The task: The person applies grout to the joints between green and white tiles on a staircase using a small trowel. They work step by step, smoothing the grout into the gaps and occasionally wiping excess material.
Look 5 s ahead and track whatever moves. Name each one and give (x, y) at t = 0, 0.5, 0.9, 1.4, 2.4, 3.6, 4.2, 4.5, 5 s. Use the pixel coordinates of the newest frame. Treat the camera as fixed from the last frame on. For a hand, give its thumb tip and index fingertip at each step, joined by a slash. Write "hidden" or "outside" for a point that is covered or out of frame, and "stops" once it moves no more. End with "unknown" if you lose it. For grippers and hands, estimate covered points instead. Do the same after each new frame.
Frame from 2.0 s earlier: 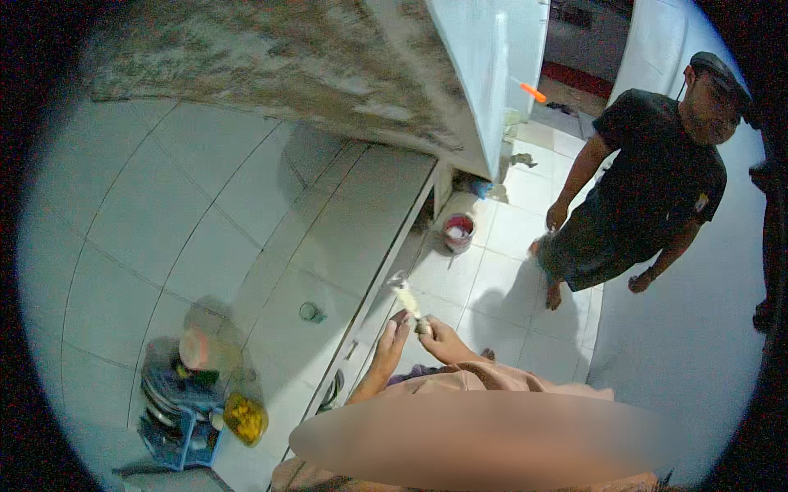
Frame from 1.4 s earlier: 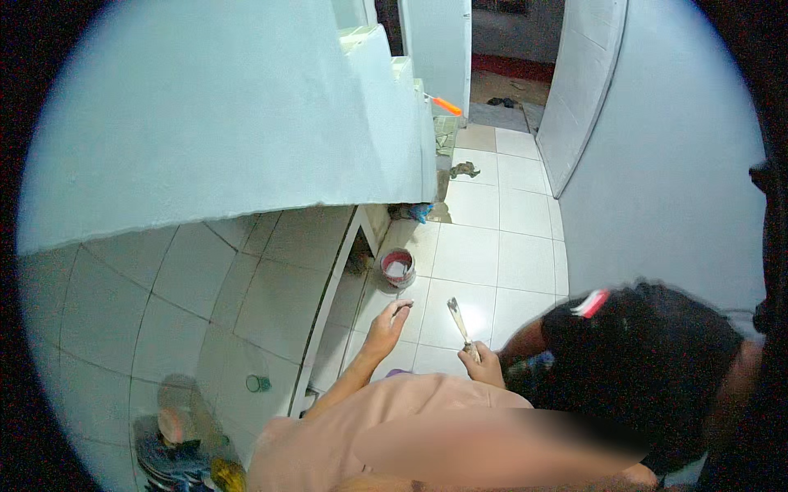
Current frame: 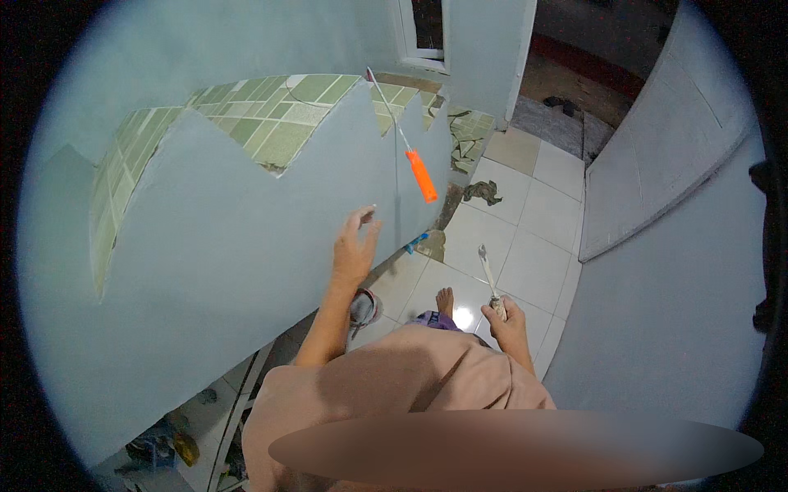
putty knife scraper: (491, 282) (508, 187) (495, 161) (513, 132) (412, 100) (363, 107) (351, 108) (343, 112) (351, 112)
orange-handled paint roller: (403, 137) (401, 138) (401, 142) (404, 130) (395, 146) (390, 101) stops
left hand: (376, 223)/(369, 209) (420, 167)/(422, 172) (420, 169)/(422, 175) (427, 152)/(429, 155) (426, 168)/(418, 175) (363, 100)/(354, 95) (371, 132)/(346, 141) stops
right hand: (484, 308)/(491, 316) (504, 208)/(511, 215) (500, 177)/(508, 181) (521, 146)/(528, 148) (429, 103)/(417, 98) (374, 102)/(370, 104) (361, 103)/(357, 106) stops

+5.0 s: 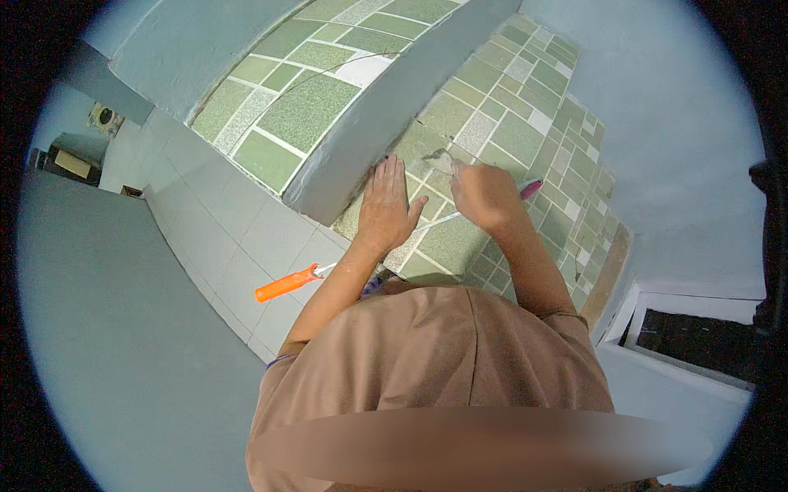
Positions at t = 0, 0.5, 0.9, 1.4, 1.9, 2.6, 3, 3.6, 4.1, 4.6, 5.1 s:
putty knife scraper: (448, 166) (444, 157) (438, 152) (436, 163) (435, 184) (449, 171) (461, 169) (465, 161) (451, 156) (439, 180) (433, 188)
left hand: (422, 199)/(396, 161) (421, 198)/(394, 161) (422, 198)/(393, 161) (411, 215)/(384, 179) (408, 217)/(382, 182) stops
right hand: (456, 178)/(462, 179) (454, 174)/(459, 170) (450, 174)/(455, 171) (444, 187)/(451, 180) (443, 200)/(450, 191) (458, 192)/(461, 182) (472, 192)/(476, 183) (473, 180)/(478, 171) (460, 179)/(465, 173) (449, 196)/(453, 189) (440, 208)/(443, 197)

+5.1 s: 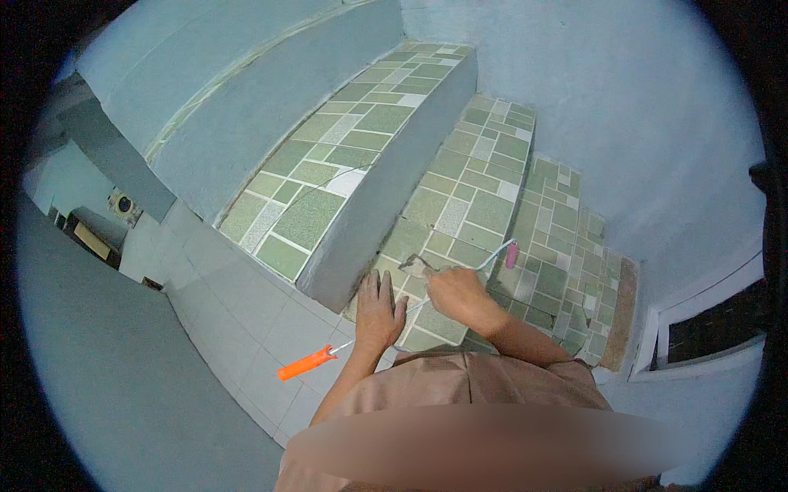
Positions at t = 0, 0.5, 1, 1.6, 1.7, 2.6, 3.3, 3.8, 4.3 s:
putty knife scraper: (422, 271) (407, 266) (412, 276) (412, 262) (421, 267) (434, 255) (439, 262) (441, 252) (437, 255)
right hand: (430, 287)/(433, 277) (420, 287)/(419, 276) (424, 289)/(430, 282) (427, 278)/(433, 273) (432, 276)/(438, 273) (446, 269)/(452, 262) stops

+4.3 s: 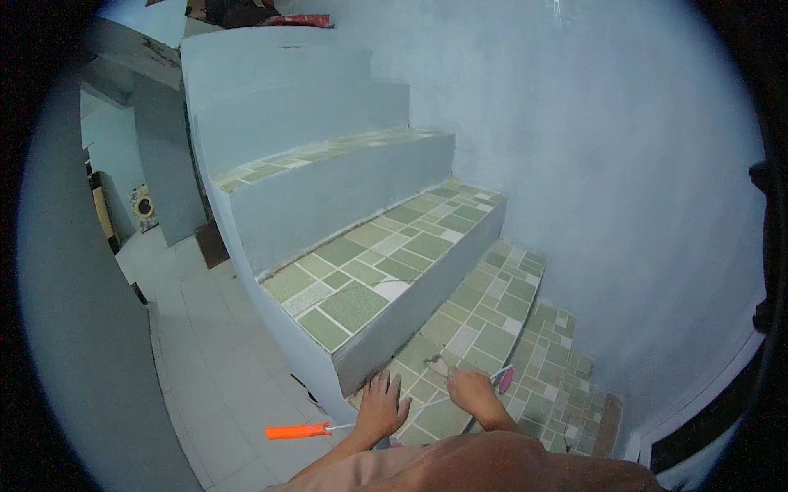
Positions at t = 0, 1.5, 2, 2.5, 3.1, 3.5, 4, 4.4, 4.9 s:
putty knife scraper: (443, 369) (430, 378) (434, 385) (426, 384) (419, 392) (417, 394) (422, 383) (435, 370) (437, 348)
left hand: (408, 400)/(396, 376) (418, 399)/(399, 372) (418, 398)/(404, 369) (410, 401)/(401, 370) (398, 411)/(395, 382) (397, 412)/(396, 385) (397, 411)/(393, 387) (403, 406)/(395, 382) (421, 384)/(413, 361)
right hand: (450, 384)/(454, 379) (433, 391)/(441, 387) (439, 394)/(447, 394) (426, 398)/(433, 398) (419, 402)/(427, 401) (418, 407)/(422, 407) (422, 397)/(431, 398) (439, 384)/(445, 383) (446, 363)/(452, 364)

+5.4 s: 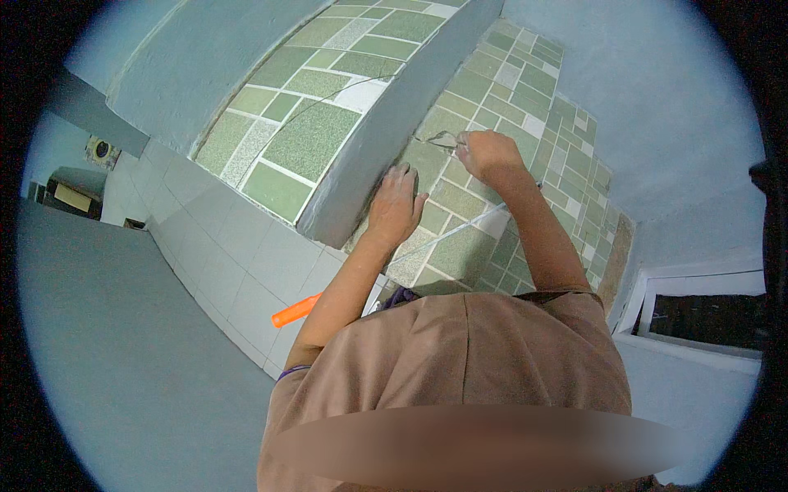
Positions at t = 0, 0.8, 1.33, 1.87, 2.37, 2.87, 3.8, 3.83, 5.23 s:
putty knife scraper: (452, 143) (448, 118) (454, 115) (473, 166) (444, 213) (666, 208) hidden hidden (471, 210)
left hand: (423, 196)/(411, 170) (423, 188)/(412, 163) (421, 186)/(411, 162) (420, 182)/(411, 162) (420, 224)/(415, 213) (412, 233)/(404, 207) (420, 231)/(407, 207) (421, 231)/(407, 206) (417, 233)/(408, 217)
right hand: (461, 153)/(471, 151) (464, 129)/(463, 123) (467, 123)/(469, 119) (484, 178)/(482, 164) (458, 230)/(454, 217) (663, 232)/(652, 221) unknown

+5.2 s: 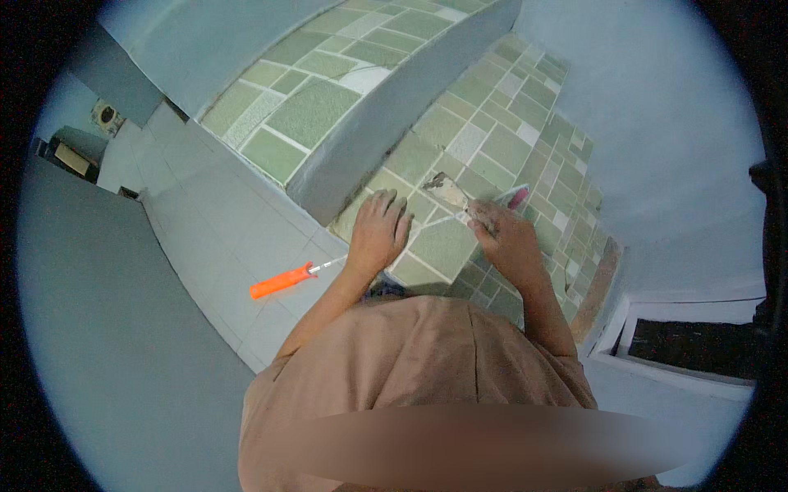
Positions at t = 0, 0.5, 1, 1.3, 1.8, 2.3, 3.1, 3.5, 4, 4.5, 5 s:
putty knife scraper: (462, 200) (435, 203) (403, 188) (398, 181) (396, 192) (390, 195) (454, 196) (454, 187) (487, 192) (456, 204) (409, 200)
left hand: (407, 220)/(400, 204) (406, 220)/(400, 213) (409, 225)/(400, 225) (410, 224)/(401, 226) (410, 225)/(399, 228) (407, 226)/(400, 225) (409, 223)/(401, 225) (407, 224)/(400, 225) (406, 224)/(402, 220) (308, 164)/(312, 143) (300, 178)/(310, 152)
right hand: (475, 225)/(477, 205) (441, 217)/(444, 205) (418, 206)/(421, 196) (413, 197)/(415, 187) (410, 204)/(414, 195) (403, 209)/(410, 202) (461, 205)/(467, 198) (464, 202)/(469, 194) (504, 215)/(502, 198) (470, 227)/(461, 208) (403, 214)/(401, 218)

